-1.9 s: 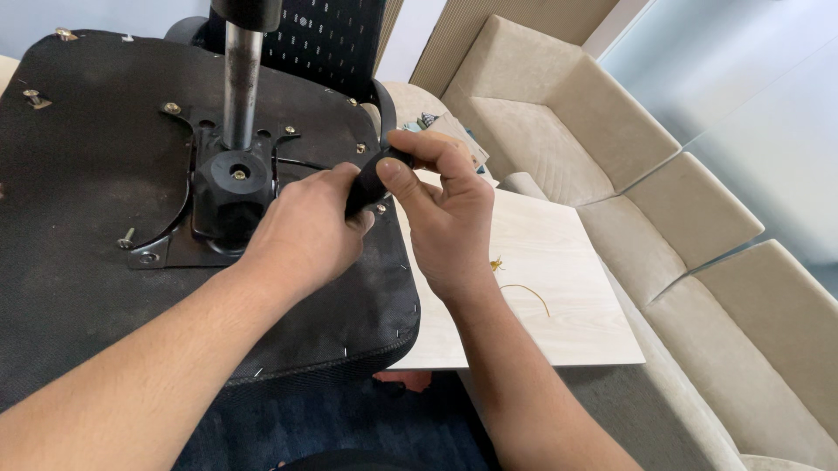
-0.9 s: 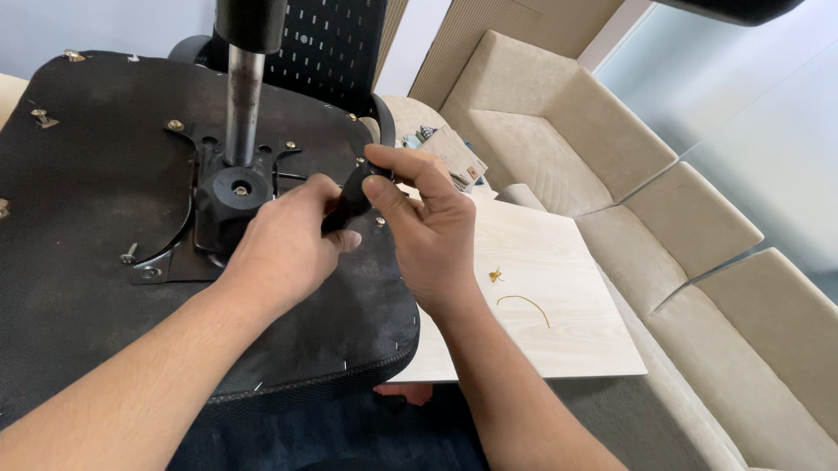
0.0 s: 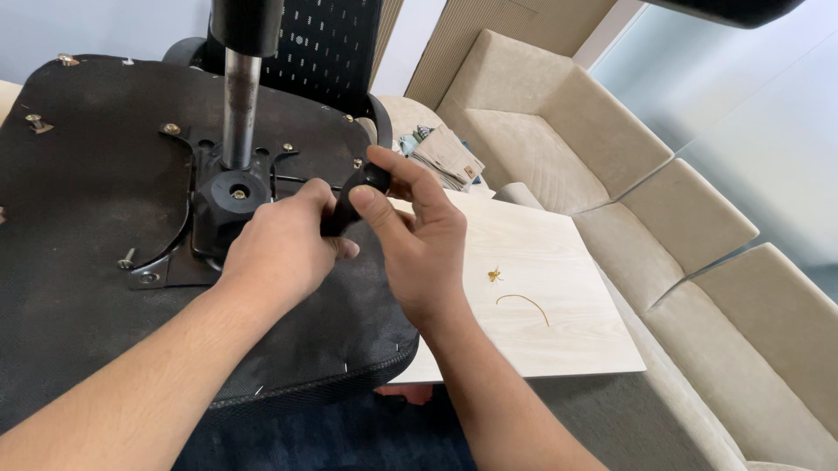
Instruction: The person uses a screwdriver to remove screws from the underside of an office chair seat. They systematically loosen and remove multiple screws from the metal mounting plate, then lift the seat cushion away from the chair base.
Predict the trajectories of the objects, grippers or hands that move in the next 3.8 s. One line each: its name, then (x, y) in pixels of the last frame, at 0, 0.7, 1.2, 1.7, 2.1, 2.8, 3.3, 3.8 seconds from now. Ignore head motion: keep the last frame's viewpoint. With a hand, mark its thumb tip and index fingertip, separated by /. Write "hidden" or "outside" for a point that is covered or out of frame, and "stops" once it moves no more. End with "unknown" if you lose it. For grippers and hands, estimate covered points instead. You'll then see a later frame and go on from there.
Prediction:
left hand: (354, 247)/(327, 223) (357, 237)/(342, 216) (362, 238)/(346, 214) (356, 242)/(342, 210) (353, 241)/(337, 211) (353, 239)/(337, 215) stops

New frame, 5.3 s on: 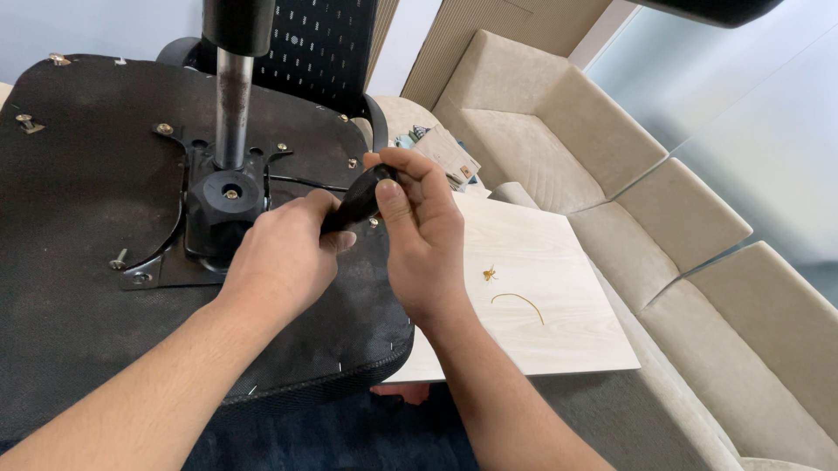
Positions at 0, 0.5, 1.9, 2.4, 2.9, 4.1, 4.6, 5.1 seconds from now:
black-handled screwdriver: (355, 203) (338, 199) (339, 204) (339, 207) (337, 207) (346, 205) stops
right hand: (386, 184)/(376, 155) (369, 182)/(354, 152) (355, 186)/(358, 146) (354, 192)/(354, 154) (353, 191)/(354, 153) (362, 201)/(369, 160) stops

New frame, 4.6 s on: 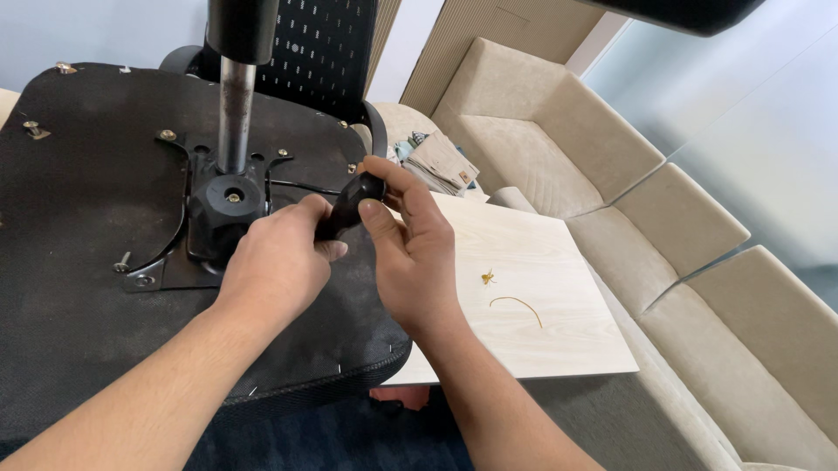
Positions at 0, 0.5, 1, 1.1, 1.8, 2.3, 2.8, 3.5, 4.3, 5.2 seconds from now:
black-handled screwdriver: (344, 209) (345, 211) (356, 212) (353, 217) (337, 222) (335, 215) (357, 211) (324, 205) (325, 213) (325, 220)
left hand: (342, 245)/(328, 224) (343, 246)/(329, 225) (342, 240)/(337, 221) (343, 245)/(329, 229) (347, 250)/(326, 214) (341, 246)/(327, 217) (320, 246)/(326, 211) (346, 250)/(319, 218) (349, 248)/(324, 227) (343, 253)/(311, 228)
right hand: (363, 202)/(366, 161) (365, 204)/(365, 166) (382, 198)/(382, 166) (374, 202)/(375, 170) (357, 209)/(357, 180) (354, 203)/(353, 170) (388, 193)/(383, 163) (337, 198)/(331, 155) (334, 193)/(333, 163) (340, 208)/(341, 175)

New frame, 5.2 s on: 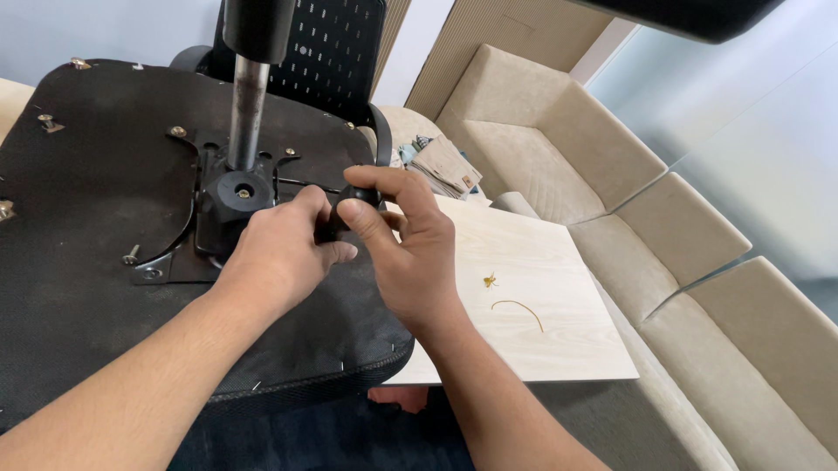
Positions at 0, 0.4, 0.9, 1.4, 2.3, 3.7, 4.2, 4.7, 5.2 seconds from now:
black-handled screwdriver: (335, 220) (346, 215) (343, 211) (343, 209) (337, 208) (345, 196) (330, 201) (344, 200) (337, 203)
left hand: (350, 253)/(320, 228) (357, 254)/(323, 225) (354, 252)/(324, 227) (357, 249)/(325, 231) (350, 251)/(320, 225) (341, 234)/(334, 205) (343, 241)/(333, 216) stops
right hand: (351, 208)/(354, 176) (366, 203)/(368, 173) (356, 201)/(366, 162) (355, 199)/(363, 159) (355, 204)/(356, 158) (364, 186)/(360, 145) (347, 191)/(336, 154) (359, 184)/(358, 151) (349, 190)/(361, 145)

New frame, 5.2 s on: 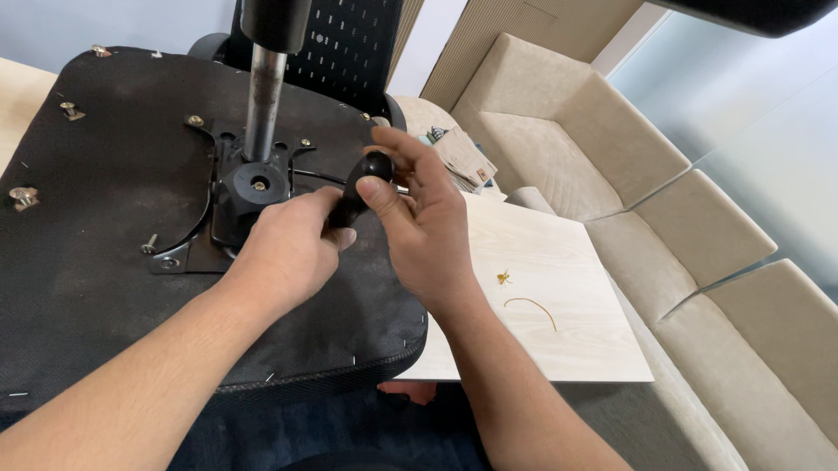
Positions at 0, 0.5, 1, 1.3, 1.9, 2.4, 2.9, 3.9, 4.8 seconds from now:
black-handled screwdriver: (352, 196) (347, 195) (358, 192) (357, 194) (363, 202) (361, 206) (365, 210) (362, 202) (345, 202)
left hand: (355, 235)/(347, 209) (349, 231)/(345, 209) (360, 228)/(346, 212) (364, 222)/(341, 206) (370, 240)/(345, 216) (378, 244)/(337, 221) (369, 244)/(346, 220) (377, 241)/(349, 214) (367, 241)/(333, 219)
right hand: (365, 184)/(378, 138) (361, 184)/(367, 144) (372, 177)/(374, 137) (370, 182)/(378, 143) (381, 188)/(386, 152) (375, 194)/(384, 154) (383, 196)/(388, 161) (378, 194)/(380, 151) (354, 193)/(356, 151)

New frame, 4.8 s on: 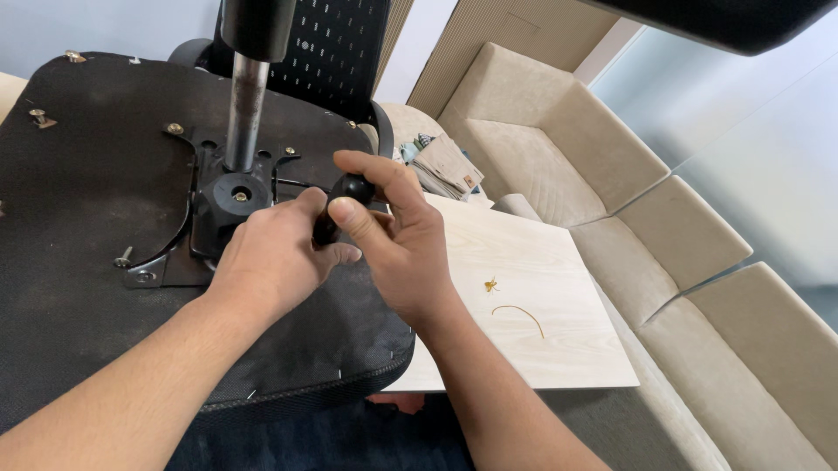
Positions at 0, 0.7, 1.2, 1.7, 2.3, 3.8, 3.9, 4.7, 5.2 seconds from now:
black-handled screwdriver: (331, 213) (337, 217) (341, 221) (343, 227) (344, 224) (348, 213) (352, 206) (340, 196) (358, 202)
left hand: (355, 252)/(319, 230) (354, 250)/(327, 231) (356, 255)/(327, 233) (356, 261)/(323, 237) (360, 254)/(335, 219) (357, 248)/(331, 219) (352, 242)/(335, 223) (342, 239)/(324, 215) (343, 239)/(336, 219)
right hand: (340, 205)/(342, 162) (350, 202)/(346, 158) (356, 208)/(360, 171) (357, 215)/(361, 182) (360, 209)/(366, 175) (367, 199)/(365, 166) (375, 189)/(368, 154) (362, 183)/(350, 138) (382, 178)/(379, 145)

